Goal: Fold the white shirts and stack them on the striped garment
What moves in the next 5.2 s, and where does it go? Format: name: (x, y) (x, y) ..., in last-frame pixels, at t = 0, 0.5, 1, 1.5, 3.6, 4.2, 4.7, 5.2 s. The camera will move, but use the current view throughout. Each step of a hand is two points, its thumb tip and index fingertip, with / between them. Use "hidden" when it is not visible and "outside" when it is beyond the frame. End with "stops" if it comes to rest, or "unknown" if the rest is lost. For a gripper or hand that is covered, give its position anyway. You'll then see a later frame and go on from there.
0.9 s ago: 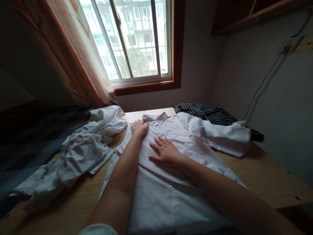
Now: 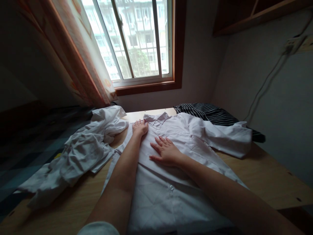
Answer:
left hand: (147, 123)/(143, 120) (142, 139)/(136, 132) (137, 145)/(131, 138) (138, 146)/(135, 136) unknown
right hand: (149, 158)/(151, 144) (149, 158)/(151, 144) (148, 158)/(151, 144) (148, 158)/(152, 143) (228, 126)/(225, 125) (203, 119)/(198, 123) (179, 143)/(177, 144) (178, 144)/(177, 145)

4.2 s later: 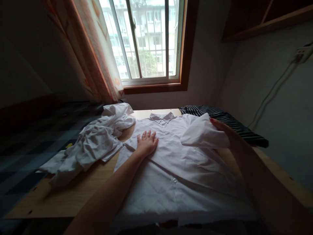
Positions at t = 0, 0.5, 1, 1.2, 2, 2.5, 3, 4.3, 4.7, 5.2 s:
left hand: (157, 139)/(155, 133) (156, 132)/(159, 131) (158, 138)/(156, 130) (158, 139)/(156, 129) (160, 136)/(161, 138) (139, 128)/(138, 136) (147, 147)/(140, 146) (139, 154)/(139, 152) stops
right hand: (208, 119)/(203, 123) (183, 140)/(181, 141) (183, 141)/(181, 143) (183, 142)/(182, 143) (183, 142)/(181, 144) (199, 126)/(197, 129) (197, 138)/(194, 131) (206, 136)/(201, 130) (203, 134)/(197, 133) (202, 134)/(198, 134)

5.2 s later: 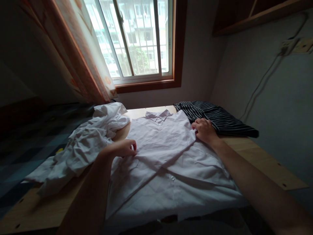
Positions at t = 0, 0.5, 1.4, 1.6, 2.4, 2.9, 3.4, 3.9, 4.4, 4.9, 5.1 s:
left hand: (136, 155)/(135, 152) (136, 162)/(131, 156) (133, 162)/(126, 159) (132, 162)/(126, 159) (132, 162)/(127, 160) (140, 144)/(140, 149) (151, 164)/(152, 150) (152, 175)/(156, 157) unknown
right hand: (197, 129)/(193, 130) (200, 125)/(197, 125) (201, 125)/(198, 125) (201, 127)/(198, 128) (151, 154)/(148, 144) (152, 155)/(149, 144) (154, 149)/(150, 142) (158, 144)/(159, 134) (167, 133)/(168, 126) (170, 130)/(172, 123) (172, 128)/(175, 122)

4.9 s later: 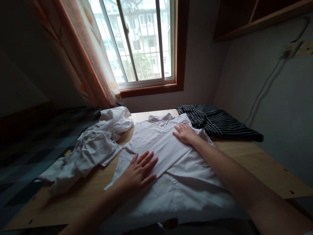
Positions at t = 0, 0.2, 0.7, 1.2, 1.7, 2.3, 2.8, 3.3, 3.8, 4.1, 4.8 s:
right hand: (173, 133)/(175, 126) (175, 132)/(178, 125) (179, 128)/(182, 122) (181, 125)/(184, 119) unknown

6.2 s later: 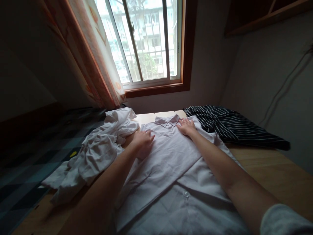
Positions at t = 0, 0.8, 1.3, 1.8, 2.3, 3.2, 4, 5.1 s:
left hand: (154, 135)/(150, 133) (162, 127)/(155, 123) (161, 125)/(154, 122) (156, 125)/(152, 121) (163, 146)/(162, 139) (163, 150)/(164, 142) (159, 149)/(158, 140) (151, 124)/(146, 121)

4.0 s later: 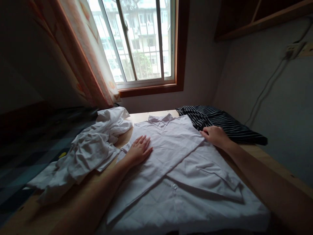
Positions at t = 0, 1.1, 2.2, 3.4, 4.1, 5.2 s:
white collared button-up shirt: (172, 167) (170, 167) (175, 182) (173, 188) (173, 149) (173, 151)
left hand: (151, 148)/(150, 139) (145, 124)/(140, 121) (119, 167)/(127, 165) (135, 151)/(133, 149) (136, 121)/(138, 120) (135, 144)/(139, 140)
right hand: (202, 132)/(205, 135) (186, 120)/(186, 120) (217, 154)/(215, 154) (199, 145)/(199, 145) (194, 112)/(192, 113) (207, 133)/(201, 130)

